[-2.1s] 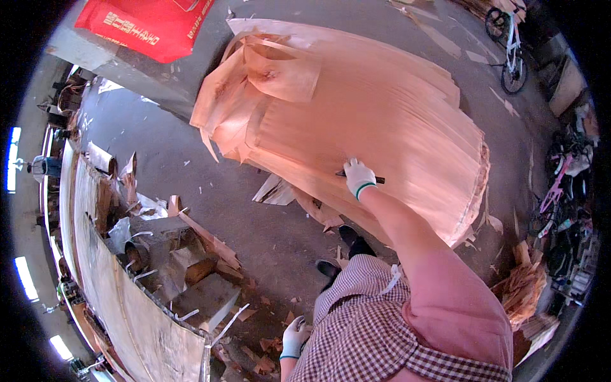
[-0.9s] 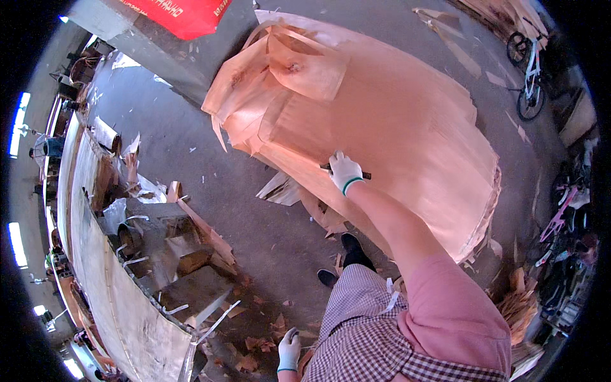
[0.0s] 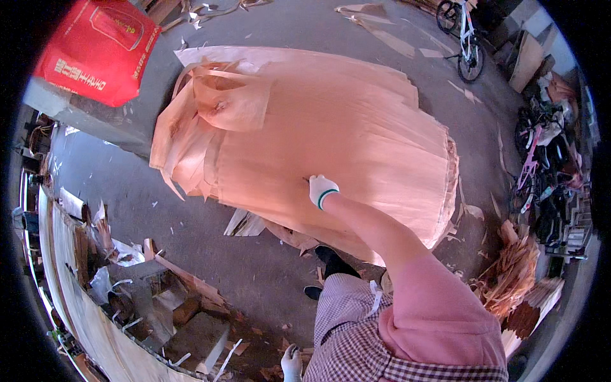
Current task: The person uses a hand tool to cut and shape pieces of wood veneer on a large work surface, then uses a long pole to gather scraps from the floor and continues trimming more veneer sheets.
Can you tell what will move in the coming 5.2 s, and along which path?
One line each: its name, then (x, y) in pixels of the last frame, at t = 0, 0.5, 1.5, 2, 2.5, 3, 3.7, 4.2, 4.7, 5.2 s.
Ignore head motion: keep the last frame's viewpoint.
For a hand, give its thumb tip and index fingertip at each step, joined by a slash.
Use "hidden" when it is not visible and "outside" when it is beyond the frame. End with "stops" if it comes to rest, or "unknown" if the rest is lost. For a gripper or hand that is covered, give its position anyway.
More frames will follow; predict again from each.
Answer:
black utility knife: (308, 180) (330, 122) outside outside outside outside outside outside outside outside
thin pinkish veneer sheet: (320, 199) (313, 168) outside outside outside outside (172, 379) (177, 378) outside outside
left hand: (296, 350)/(294, 345) (300, 347)/(296, 341) outside outside outside outside outside outside outside outside
right hand: (314, 186)/(316, 182) (322, 125)/(326, 118) outside unknown

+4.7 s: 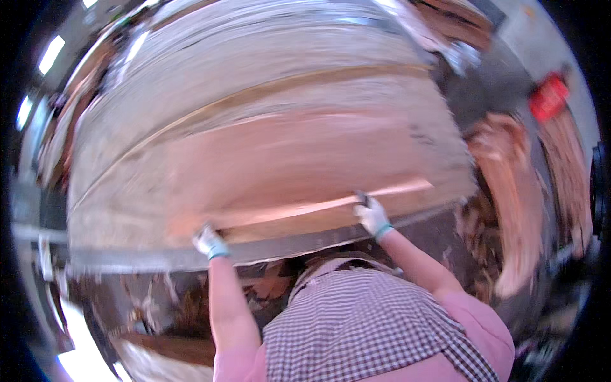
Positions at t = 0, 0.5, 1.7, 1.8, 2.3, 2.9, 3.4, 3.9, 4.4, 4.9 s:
black utility knife: (362, 201) (343, 180) (400, 197) (402, 197) (399, 201) (309, 187) (231, 166) (359, 201) (443, 144) (264, 137)
thin pinkish veneer sheet: (296, 170) (272, 155) (334, 153) (338, 153) (319, 174) (322, 168) (308, 190) stops
left hand: (207, 224)/(197, 226) (199, 221)/(191, 226) (272, 192)/(271, 169) (271, 186)/(260, 162) (235, 226)/(222, 227) (241, 189)/(235, 176) (242, 176)/(225, 165) (293, 172)/(279, 154) (314, 183)/(301, 165) (273, 167)/(256, 156)
right hand: (356, 206)/(356, 195) (346, 189)/(342, 168) (396, 197)/(397, 187) (397, 196)/(398, 187) (391, 198)/(391, 194) (317, 198)/(320, 195) (238, 169)/(242, 166) (374, 206)/(373, 203) (450, 141)/(446, 138) (271, 136)/(272, 132)

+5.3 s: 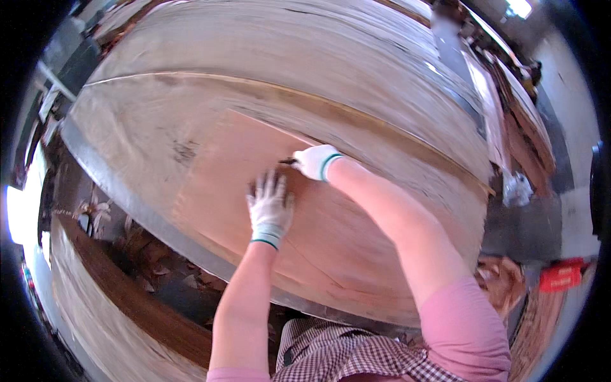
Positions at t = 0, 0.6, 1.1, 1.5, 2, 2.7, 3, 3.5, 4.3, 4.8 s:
black utility knife: (289, 161) (439, 232) (462, 279) (451, 216) (452, 216) (542, 330) outside outside (234, 296) (283, 174)
thin pinkish veneer sheet: (305, 224) (305, 224) (305, 224) (305, 224) (308, 209) (363, 194) (291, 206) (273, 260) (170, 240) (229, 188)
left hand: (289, 195)/(281, 175) (426, 251)/(433, 232) (423, 250)/(429, 232) (424, 250)/(430, 231) (427, 251)/(429, 232) (273, 200)/(275, 188) (196, 176)/(206, 172) (195, 213)/(200, 204) (66, 209)/(66, 190) (119, 166)/(109, 155)
right hand: (296, 165)/(300, 161) (443, 239)/(443, 239) (459, 284)/(462, 281) (448, 229)/(455, 215) (449, 227)/(454, 222) (526, 331)/(540, 307) unknown

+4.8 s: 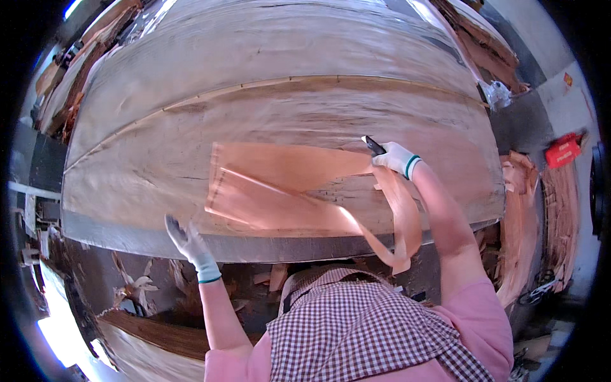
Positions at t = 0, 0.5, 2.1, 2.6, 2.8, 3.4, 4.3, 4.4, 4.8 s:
black utility knife: (374, 146) (370, 146) (314, 173) (237, 156) (281, 147) (346, 161) (339, 242) (342, 249) (436, 295)
thin pinkish veneer sheet: (301, 186) (293, 181) (281, 195) (281, 195) (281, 195) (281, 195) (276, 221) (281, 227) (387, 265)
left hand: (190, 220)/(167, 216) (257, 190)/(251, 184) (268, 182)/(258, 162) (271, 182)/(270, 166) (273, 181)/(272, 166) (265, 181)/(264, 165) (265, 266)/(269, 250) (270, 268)/(273, 261) (376, 279)/(382, 276)
right hand: (374, 162)/(377, 161) (371, 161)/(373, 159) (330, 174)/(330, 173) (249, 153)/(250, 151) (285, 150)/(292, 147) (357, 165)/(358, 158) (334, 248)/(335, 237) (338, 256)/(337, 245) (429, 305)/(428, 290)

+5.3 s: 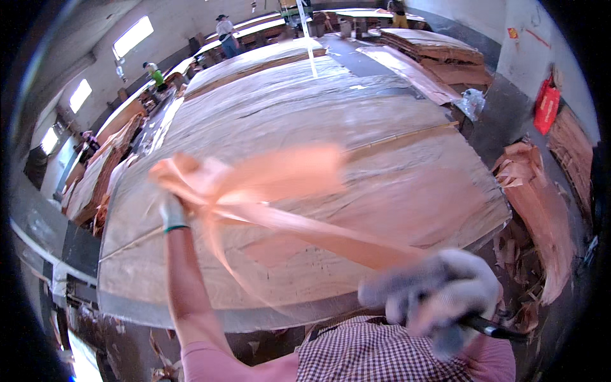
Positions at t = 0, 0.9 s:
thin pinkish veneer sheet: (243, 191) (207, 207)
left hand: (170, 185)/(175, 183) (199, 227)/(200, 236)
right hand: (446, 331)/(418, 319) (403, 43)/(406, 124)

